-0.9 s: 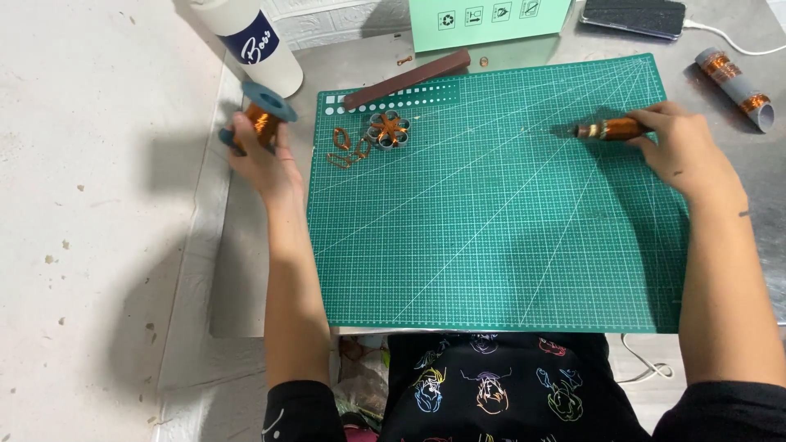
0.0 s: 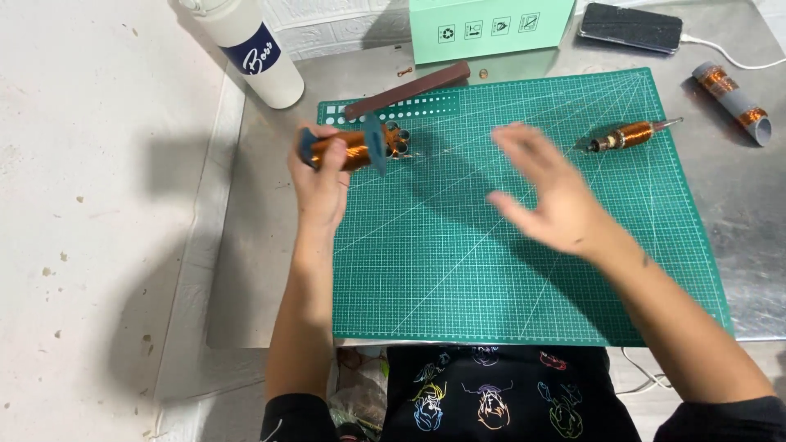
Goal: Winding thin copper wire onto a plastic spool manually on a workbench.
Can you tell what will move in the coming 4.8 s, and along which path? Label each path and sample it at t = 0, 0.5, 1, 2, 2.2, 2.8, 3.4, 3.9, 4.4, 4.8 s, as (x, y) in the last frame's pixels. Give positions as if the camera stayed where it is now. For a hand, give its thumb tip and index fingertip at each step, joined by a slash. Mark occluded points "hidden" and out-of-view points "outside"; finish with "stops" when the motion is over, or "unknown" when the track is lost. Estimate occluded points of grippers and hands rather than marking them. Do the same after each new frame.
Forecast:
blue plastic spool of copper wire: (346, 150) (381, 151) (443, 183) (434, 192) (454, 221) (427, 184) (448, 219) (416, 226) (422, 212) (432, 185)
left hand: (341, 139)/(333, 133) (374, 139)/(371, 147) (448, 177)/(436, 178) (411, 170)/(421, 181) (455, 206)/(451, 211) (403, 159)/(413, 172) (445, 191)/(436, 207) (412, 189)/(409, 208) (406, 168)/(413, 196) (416, 151)/(422, 171)
right hand: (491, 192)/(486, 138) (432, 193)/(420, 177) (466, 204)/(456, 205) (440, 250)/(428, 254) (485, 209)/(473, 216) (442, 246)/(439, 249) (473, 192)/(459, 183) (457, 219)/(450, 215) (456, 229)/(439, 235) (453, 220)/(438, 219)

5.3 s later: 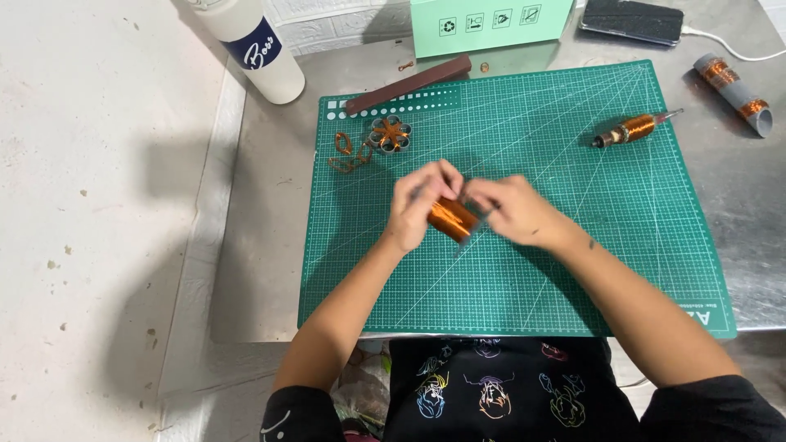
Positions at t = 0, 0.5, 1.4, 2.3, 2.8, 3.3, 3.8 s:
blue plastic spool of copper wire: (448, 216) (449, 201) (455, 216) (443, 214) (434, 203) (443, 188) (429, 205)
left hand: (442, 179)/(452, 204) (451, 173)/(445, 188) (459, 185)/(452, 200) (435, 174)/(446, 198) (411, 161)/(425, 183) (433, 157)/(434, 174) (409, 162)/(421, 184)
right hand: (472, 197)/(461, 204) (471, 208)/(455, 213) (492, 182)/(475, 184) (486, 174)/(473, 183) (485, 191)/(466, 197) (467, 213)/(452, 221) (458, 211)/(444, 222)

